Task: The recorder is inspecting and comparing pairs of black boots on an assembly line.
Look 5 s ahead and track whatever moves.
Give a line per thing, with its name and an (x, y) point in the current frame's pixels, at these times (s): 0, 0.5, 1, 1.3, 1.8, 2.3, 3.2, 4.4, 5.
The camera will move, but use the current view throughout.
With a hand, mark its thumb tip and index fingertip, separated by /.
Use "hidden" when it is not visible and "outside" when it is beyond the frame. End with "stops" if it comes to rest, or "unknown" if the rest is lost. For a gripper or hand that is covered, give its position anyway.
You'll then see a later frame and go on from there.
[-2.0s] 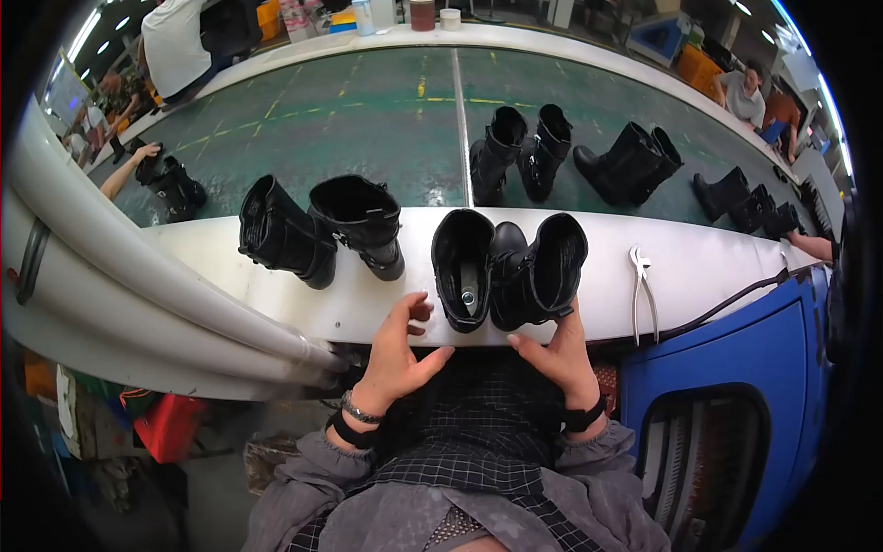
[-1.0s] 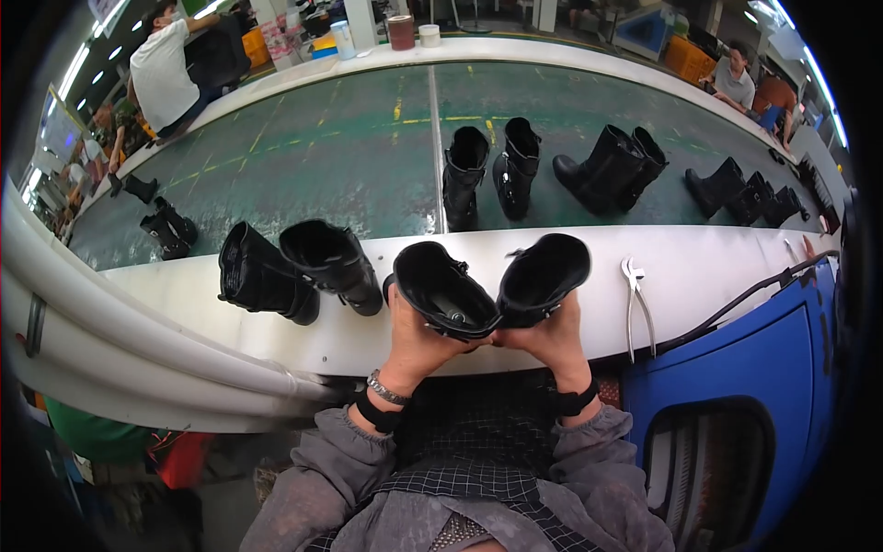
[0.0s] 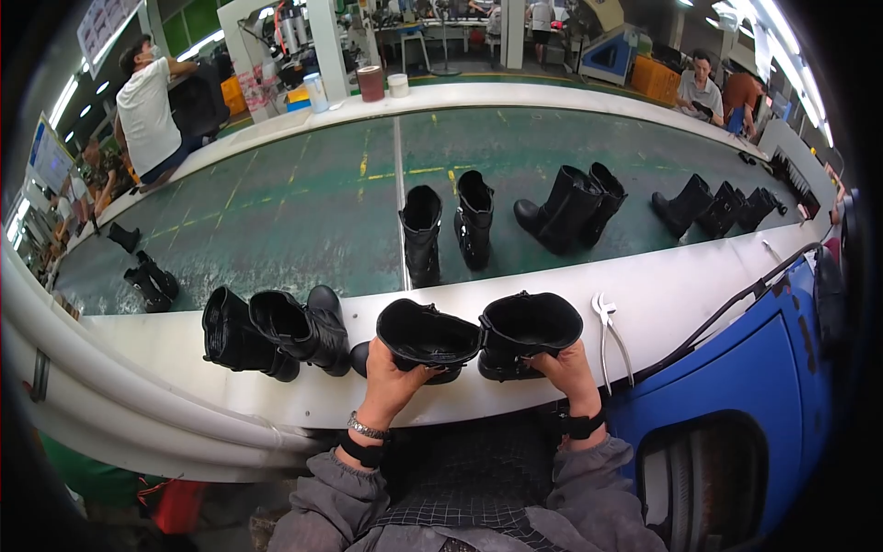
black buckled boot: (421, 339) (427, 333) (436, 331) (427, 332) (439, 321) (447, 332) (458, 356) (293, 247) (293, 247)
black buckled boot: (527, 333) (530, 331) (550, 321) (502, 331) (496, 319) (496, 326) (502, 324) (327, 233) (327, 233)
black buckled boot: (421, 235) (421, 235) (421, 235) (421, 235) (421, 235) (421, 235) (421, 235) (421, 235) (386, 238)
left hand: (442, 366)/(428, 334) (445, 357)/(422, 323) (411, 316)/(430, 300) (420, 316)/(441, 321) (421, 298)/(453, 320) (444, 298)/(460, 304) (452, 394)/(432, 370) (402, 378)/(385, 354) (400, 375)/(388, 359)
right hand: (522, 357)/(526, 326) (524, 358)/(525, 329) (573, 310)/(524, 320) (519, 305)/(485, 312) (511, 289)/(474, 306) (503, 294)/(475, 302) (480, 356)/(513, 312) (384, 295)/(388, 261) (388, 238)/(410, 220)

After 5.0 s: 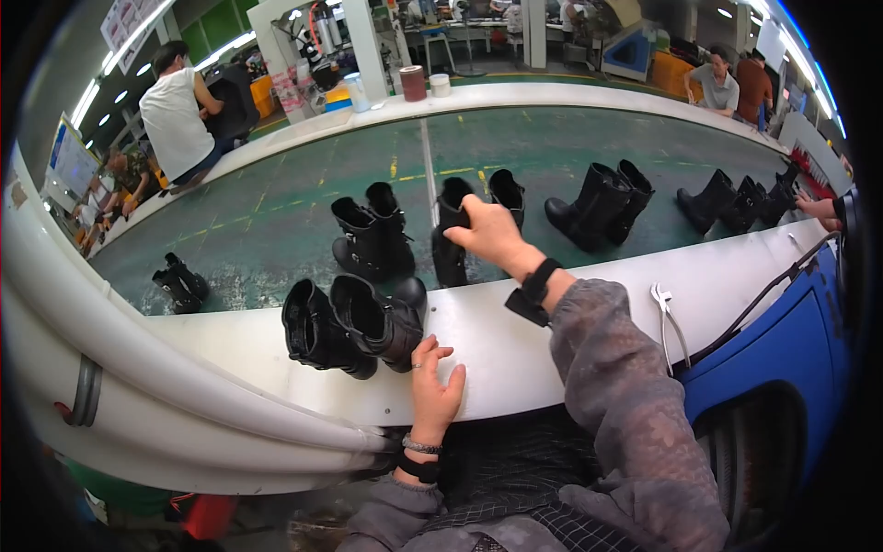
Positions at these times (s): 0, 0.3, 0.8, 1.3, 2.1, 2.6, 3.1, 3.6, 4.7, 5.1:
black buckled boot: (381, 319) (381, 319) (381, 319) (381, 319) (397, 327) (486, 350) (494, 352) (542, 344) (543, 330) (535, 313)
black buckled boot: (451, 232) (498, 258) (532, 302) (479, 314) (579, 339) (593, 337) (600, 338) (602, 341) (617, 312) (607, 297)
left hand: (461, 367)/(449, 351) (459, 369)/(450, 356) (464, 374)/(450, 358) (460, 386)/(437, 355) (427, 339)/(401, 330) (492, 367)/(482, 348) (513, 375)/(494, 352) (531, 386)/(523, 312) (523, 346)/(514, 325) (523, 336)/(515, 319)
right hand: (448, 233)/(469, 216) (508, 261)/(525, 245) (520, 353)/(550, 295) (464, 368)/(466, 338) (597, 339)/(575, 332) (603, 351)/(583, 336) (594, 363)/(587, 337) (616, 326)/(585, 323) (636, 297)/(622, 291) (612, 308)/(610, 295)

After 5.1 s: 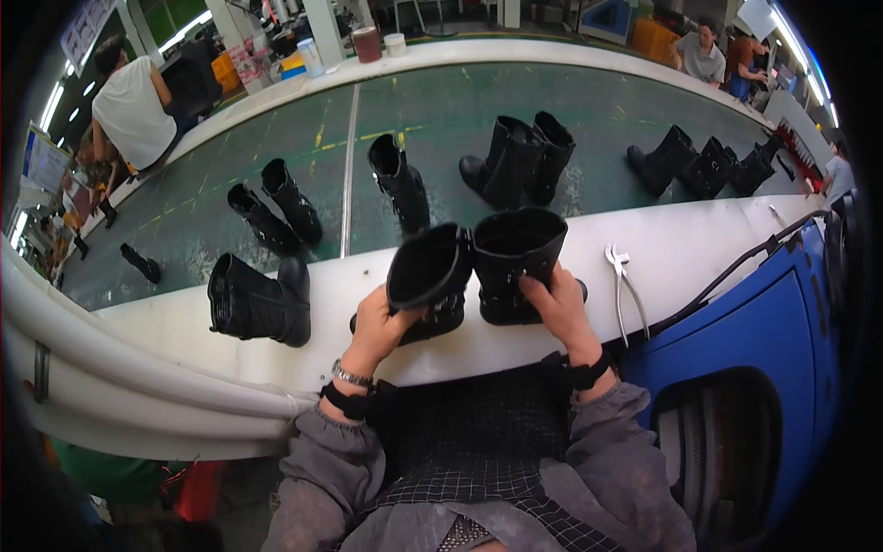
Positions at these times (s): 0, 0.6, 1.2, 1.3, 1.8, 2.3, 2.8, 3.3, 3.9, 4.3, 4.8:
black buckled boot: (426, 282) (442, 268) (445, 265) (447, 266) (449, 281) (453, 324) (347, 308) (337, 295) (275, 177) (313, 192) (323, 209)
black buckled boot: (519, 264) (501, 258) (497, 251) (499, 252) (504, 270) (510, 306) (402, 327) (404, 323) (350, 208) (358, 198) (368, 199)
black buckled boot: (399, 184) (399, 184) (399, 184) (399, 184) (399, 184) (399, 184) (399, 184) (398, 186) (501, 195) (588, 257) (572, 262)
left hand: (423, 304)/(419, 286) (415, 255)/(451, 273) (420, 252)/(460, 267) (422, 254)/(460, 269) (429, 267)/(459, 270) (434, 314)/(434, 289) (421, 356)/(384, 330) (392, 330)/(355, 310) (320, 193)/(290, 188) (352, 202)/(321, 208) (474, 318)/(415, 259)
right hand: (522, 276)/(526, 261) (514, 241)/(484, 256) (509, 236)/(481, 253) (509, 239)/(481, 256) (510, 249)/(480, 264) (490, 301)/(487, 276) (444, 371)/(438, 314) (396, 199)/(393, 163) (473, 166)/(491, 166) (587, 296)/(617, 261) (564, 283)/(565, 275)

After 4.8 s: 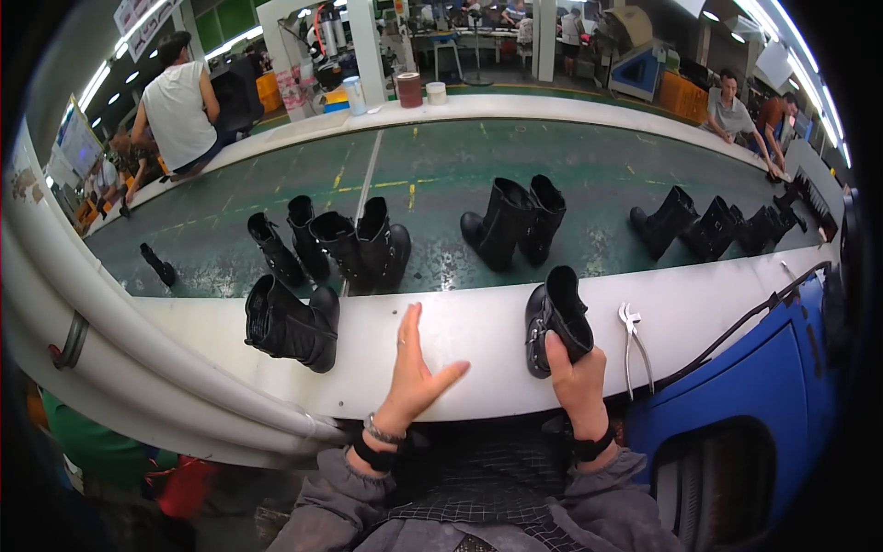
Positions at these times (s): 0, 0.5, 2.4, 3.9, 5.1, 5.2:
black buckled boot: (556, 322) (392, 358) (414, 368) (470, 356) (497, 298) (497, 299)
black buckled boot: (497, 224) (497, 224) (534, 354) (530, 348) (541, 295) (541, 294)
left hand: (461, 365)/(414, 305) (433, 393)/(410, 365) (429, 387)/(424, 365) (455, 393)/(476, 332) (474, 275)/(501, 294) (475, 275)/(501, 294)
right hand: (547, 340)/(551, 333) (486, 278)/(502, 226) (528, 375)/(529, 359) (519, 388)/(493, 327) (545, 272)/(514, 287) (547, 271)/(515, 286)

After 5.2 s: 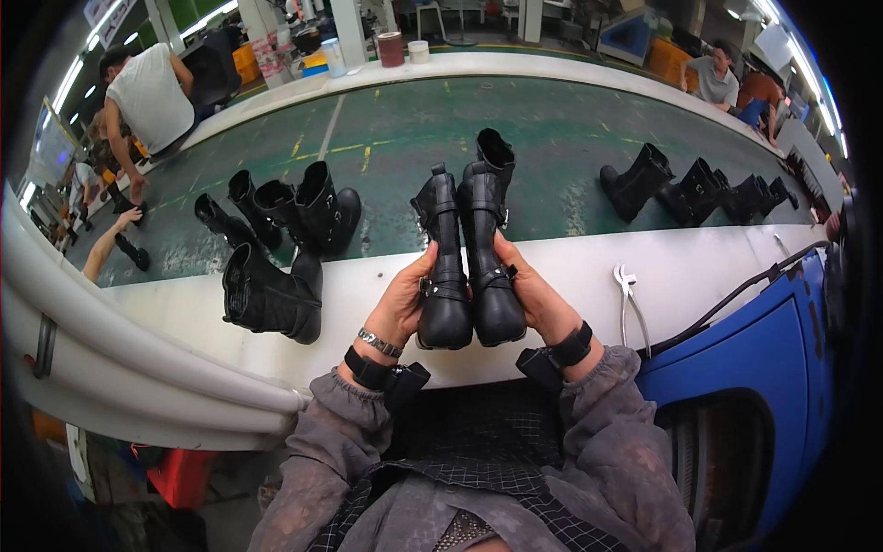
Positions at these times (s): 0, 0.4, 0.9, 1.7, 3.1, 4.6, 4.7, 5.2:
black buckled boot: (441, 262) (447, 264) (463, 272) (448, 290) (507, 329) (344, 189) stops
black buckled boot: (490, 257) (496, 259) (508, 267) (553, 276) (547, 319) (391, 195) stops
black buckled boot: (495, 152) (495, 152) (495, 152) (495, 152) (495, 152) (495, 152) (495, 152) (501, 186)
left hand: (423, 237)/(451, 256) (429, 243)/(459, 259) (436, 250)/(463, 259) (438, 316)/(431, 292) (474, 325)/(464, 278) (383, 215)/(362, 214) (431, 261)/(405, 237) (476, 349)/(457, 319)
right hand: (500, 231)/(466, 247) (505, 238)/(470, 252) (509, 247)/(474, 256) (533, 298)/(538, 277) (515, 317)/(508, 273) (530, 268)/(533, 229) (495, 217)/(505, 172) (493, 154)/(501, 153)

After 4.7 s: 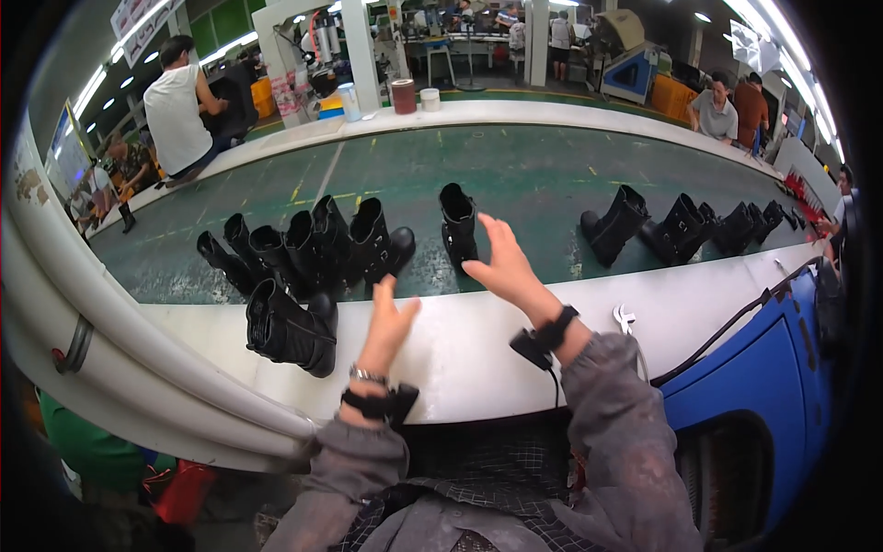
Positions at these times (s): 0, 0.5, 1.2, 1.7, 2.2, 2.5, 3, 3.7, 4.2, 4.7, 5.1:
black buckled boot: (458, 228) (457, 239) (493, 304) (453, 286) (520, 337) (455, 398) (455, 404) (429, 356) (397, 339) stops
black buckled boot: (613, 225) (613, 225) (613, 225) (613, 225) (613, 225) (613, 225) (613, 225) (613, 225) (613, 225) (597, 226) (561, 305)
left hand: (414, 305)/(392, 282) (452, 387)/(435, 359) (491, 352)/(458, 293) (487, 350)/(470, 309) (472, 386)/(461, 350) (432, 363)/(471, 358) (424, 370)/(477, 353) (464, 408)/(448, 372) (407, 367)/(393, 354) (417, 375)/(391, 356) (418, 368)/(391, 350)
right hand: (470, 265)/(481, 222) (469, 206)/(479, 204) (475, 218)/(475, 226) (487, 320)/(473, 288) (490, 386)/(504, 339) (474, 430)/(463, 390) (443, 463)/(441, 460) (468, 415)/(456, 364) (601, 250)/(625, 234) (600, 228)/(594, 237) (585, 326)/(559, 321)

